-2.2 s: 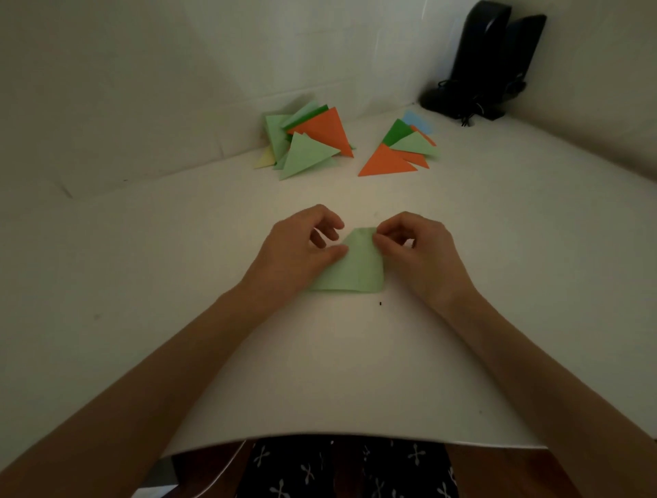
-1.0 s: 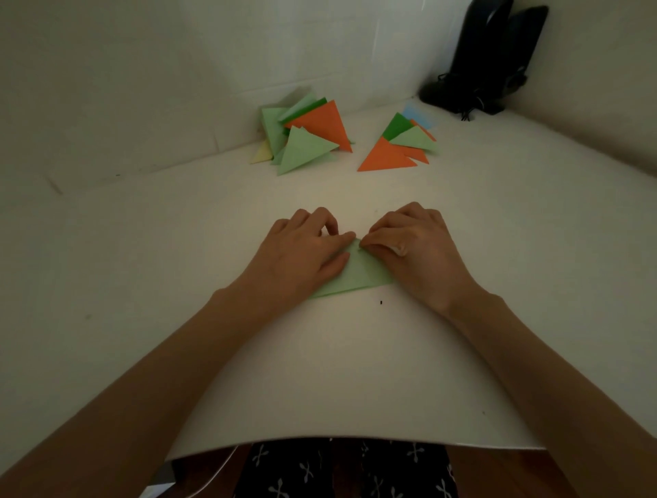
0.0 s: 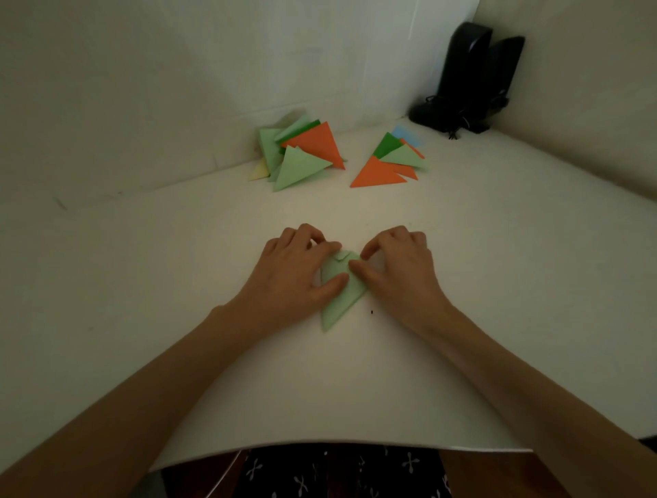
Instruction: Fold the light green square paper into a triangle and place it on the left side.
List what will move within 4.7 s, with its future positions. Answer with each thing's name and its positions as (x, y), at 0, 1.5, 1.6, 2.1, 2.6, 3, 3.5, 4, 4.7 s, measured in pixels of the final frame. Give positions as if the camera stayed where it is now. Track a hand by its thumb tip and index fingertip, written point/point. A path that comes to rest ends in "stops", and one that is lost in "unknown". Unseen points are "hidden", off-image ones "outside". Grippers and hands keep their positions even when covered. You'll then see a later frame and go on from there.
light green folded paper: (343, 285) (363, 286) (362, 288) (368, 289) (353, 284) (359, 276) (346, 263) (364, 284) (349, 287)
left hand: (346, 277)/(340, 244) (309, 283)/(323, 283) (306, 291)/(323, 284) (307, 298)/(322, 283) (294, 293)/(300, 285) (338, 253)/(330, 232) (333, 243)/(342, 219) (339, 260)/(324, 243) (325, 257)/(330, 245)
right hand: (352, 257)/(361, 251) (395, 292)/(358, 280) (396, 297)/(358, 283) (411, 290)/(385, 272) (363, 288)/(349, 271) (354, 247)/(351, 251) (364, 234)/(354, 231) (364, 238)/(355, 237) (365, 233)/(357, 230)

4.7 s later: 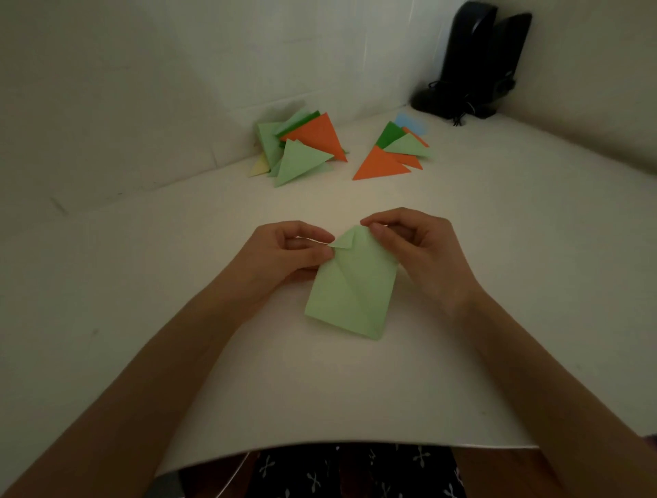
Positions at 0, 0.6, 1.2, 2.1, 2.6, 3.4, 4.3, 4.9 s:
light green folded paper: (355, 282) (358, 287) (369, 303) (354, 266) (353, 273) (347, 231) (358, 242) (359, 254)
left hand: (330, 253)/(334, 241) (333, 254)/(336, 254) (344, 263)/(347, 267) (317, 237)/(329, 231) (328, 245)/(326, 236) (314, 235)/(312, 230) (333, 240)/(330, 258) (333, 253)/(323, 250)
right hand: (370, 227)/(361, 224) (366, 230)/(359, 227) (350, 259)/(349, 260) (379, 241)/(367, 234) (389, 241)/(364, 238) (353, 268)/(341, 231) (360, 243)/(364, 222) (392, 250)/(400, 221)

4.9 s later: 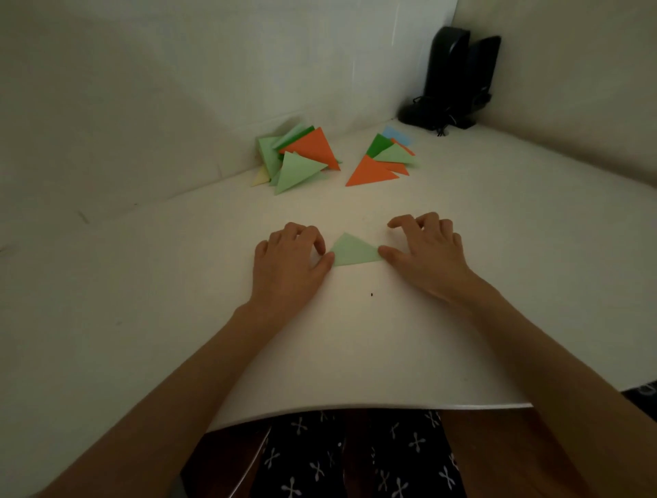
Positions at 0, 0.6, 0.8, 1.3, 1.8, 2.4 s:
light green folded paper: (353, 251) (347, 252) (347, 245) (349, 246) (351, 248) (380, 178)
left hand: (330, 250)/(321, 248) (316, 273)/(312, 268) (329, 290)/(321, 271) (325, 291)/(321, 275) (327, 289)/(317, 278) (363, 238)/(362, 214)
right hand: (382, 245)/(389, 220) (389, 267)/(359, 254) (330, 244)/(354, 229) (336, 237)/(368, 216) (344, 285)/(334, 265) (371, 195)/(371, 186)

